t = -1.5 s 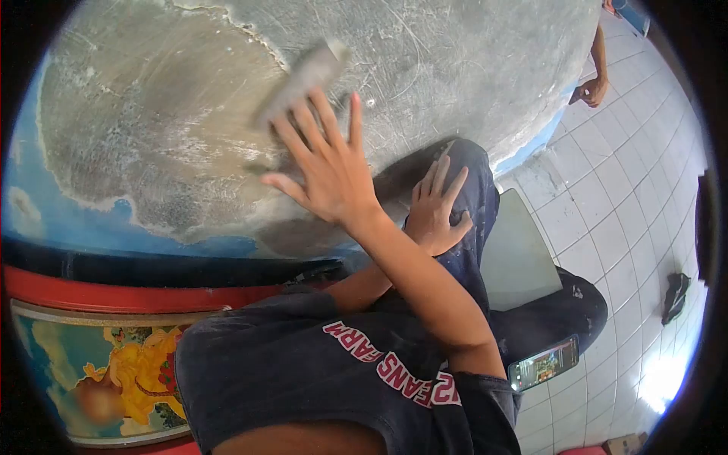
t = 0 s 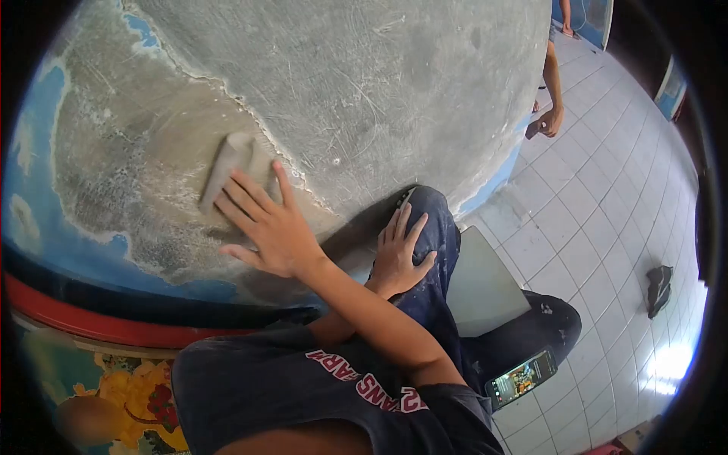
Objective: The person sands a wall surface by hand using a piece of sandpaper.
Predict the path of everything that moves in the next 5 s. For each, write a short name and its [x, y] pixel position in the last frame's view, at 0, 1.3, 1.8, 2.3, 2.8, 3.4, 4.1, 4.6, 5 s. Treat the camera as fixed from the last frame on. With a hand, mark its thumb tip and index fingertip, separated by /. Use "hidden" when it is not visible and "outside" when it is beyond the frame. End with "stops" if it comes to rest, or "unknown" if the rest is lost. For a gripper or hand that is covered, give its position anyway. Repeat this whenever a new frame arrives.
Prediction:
folded grey sandpaper: [226, 171] [266, 173] [338, 207] hidden hidden hidden [489, 343] [368, 243] [227, 171]
left hand: [432, 254]/[425, 214] [362, 310]/[360, 295] [223, 265]/[94, 182] [355, 238]/[287, 160] [357, 243]/[305, 180] [334, 248]/[282, 194] [477, 344]/[487, 285] [379, 265]/[375, 251] [277, 193]/[240, 167]
right hand: [223, 249]/[219, 198] [297, 215]/[259, 193] [344, 231]/[338, 226] [519, 344]/[524, 324] [488, 348]/[489, 320] [492, 355]/[491, 318] [526, 360]/[517, 307] [444, 344]/[467, 276] [392, 321]/[390, 309]

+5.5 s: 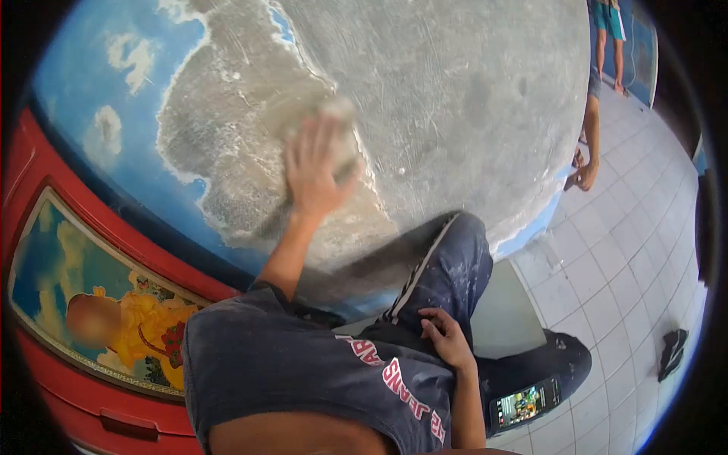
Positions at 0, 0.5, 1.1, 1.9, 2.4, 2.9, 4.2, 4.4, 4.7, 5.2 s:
folded grey sandpaper: [323, 125] [300, 105] [331, 116] [325, 117] [287, 110] [309, 125] hidden hidden hidden [308, 123]
left hand: [362, 165]/[340, 119] [361, 153]/[320, 106] [381, 158]/[340, 116] [379, 167]/[343, 121] [359, 146]/[303, 108] [364, 162]/[316, 124] unknown
right hand: [424, 322]/[423, 314] [425, 323]/[424, 314] [533, 400]/[580, 390] [425, 340]/[428, 347] [431, 334]/[429, 341] [437, 330]/[435, 336] unknown

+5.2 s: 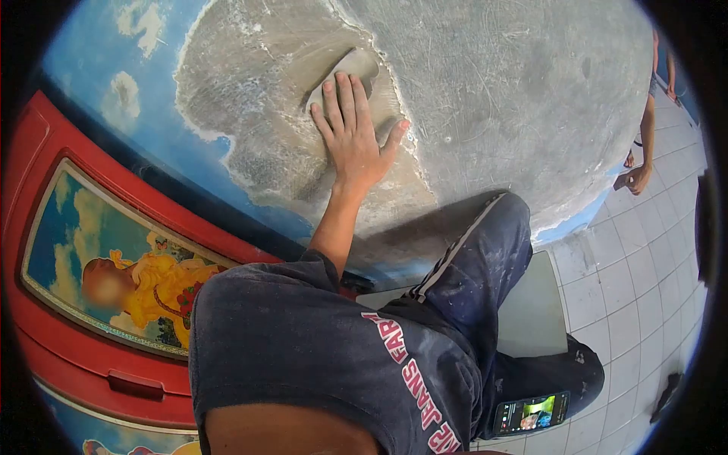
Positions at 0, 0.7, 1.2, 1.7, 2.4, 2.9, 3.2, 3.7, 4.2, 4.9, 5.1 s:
folded grey sandpaper: [342, 78] [342, 79] [343, 79] [358, 95] [357, 79] [391, 125] [319, 106] [324, 109] [354, 122] [364, 122] [321, 103]
left hand: [406, 126]/[351, 81] [405, 125]/[352, 82] [405, 125]/[352, 81] [406, 135]/[358, 92] [415, 113]/[367, 71] [423, 158]/[396, 120] [388, 136]/[337, 101] [390, 141]/[330, 109] [413, 162]/[359, 124] [415, 162]/[366, 122] [393, 135]/[330, 103]

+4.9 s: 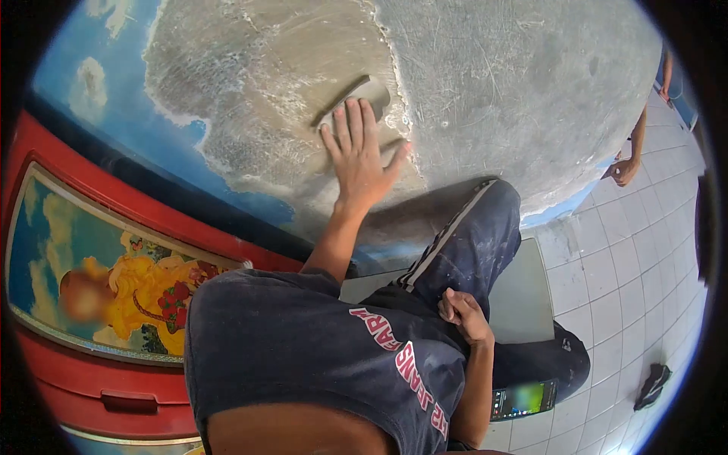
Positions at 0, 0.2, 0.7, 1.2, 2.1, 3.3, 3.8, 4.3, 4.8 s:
folded grey sandpaper: [355, 102] [309, 81] [320, 91] [340, 104] hidden [283, 98] [318, 95] [305, 96] [328, 102]
left hand: [408, 147]/[357, 103] [388, 118]/[319, 81] [399, 136]/[335, 98] [405, 141]/[339, 103] unknown

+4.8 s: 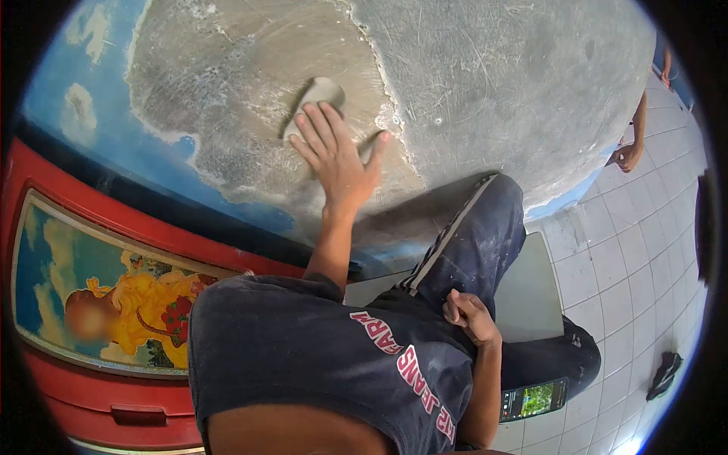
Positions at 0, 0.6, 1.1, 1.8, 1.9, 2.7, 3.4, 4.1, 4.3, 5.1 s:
folded grey sandpaper: [314, 108] [266, 99] [243, 102] [241, 103] [241, 103] [289, 103] [301, 103] hidden hidden [328, 112]
left hand: [390, 138]/[314, 107] [363, 114]/[277, 93] [341, 101]/[247, 96] unknown
right hand: [454, 290]/[458, 318] [455, 289]/[459, 318] [455, 288]/[458, 316] [455, 290]/[458, 319] [455, 289]/[457, 318] [454, 291]/[457, 319] [451, 292]/[454, 319] [541, 401]/[546, 422] [575, 402]/[564, 426] [431, 308]/[431, 326]

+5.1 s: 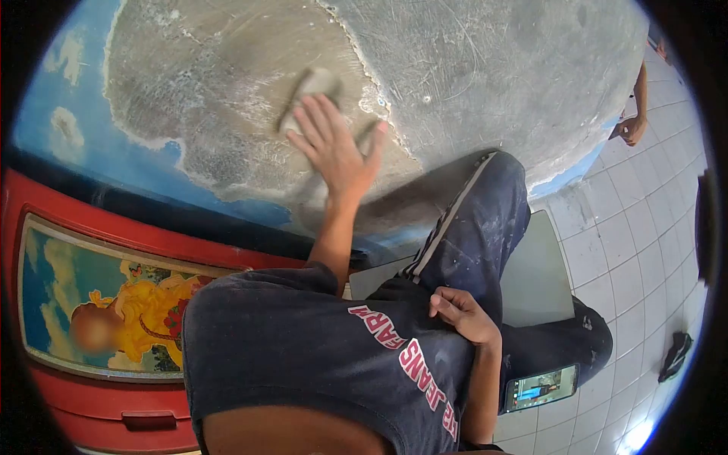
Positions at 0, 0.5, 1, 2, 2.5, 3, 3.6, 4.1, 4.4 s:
folded grey sandpaper: [309, 100] [322, 101] [315, 84] [284, 86] [267, 88] [304, 87] [356, 98] [314, 86] [282, 65]
left hand: [385, 125]/[312, 96] [398, 135]/[327, 101] [392, 123]/[315, 83] unknown

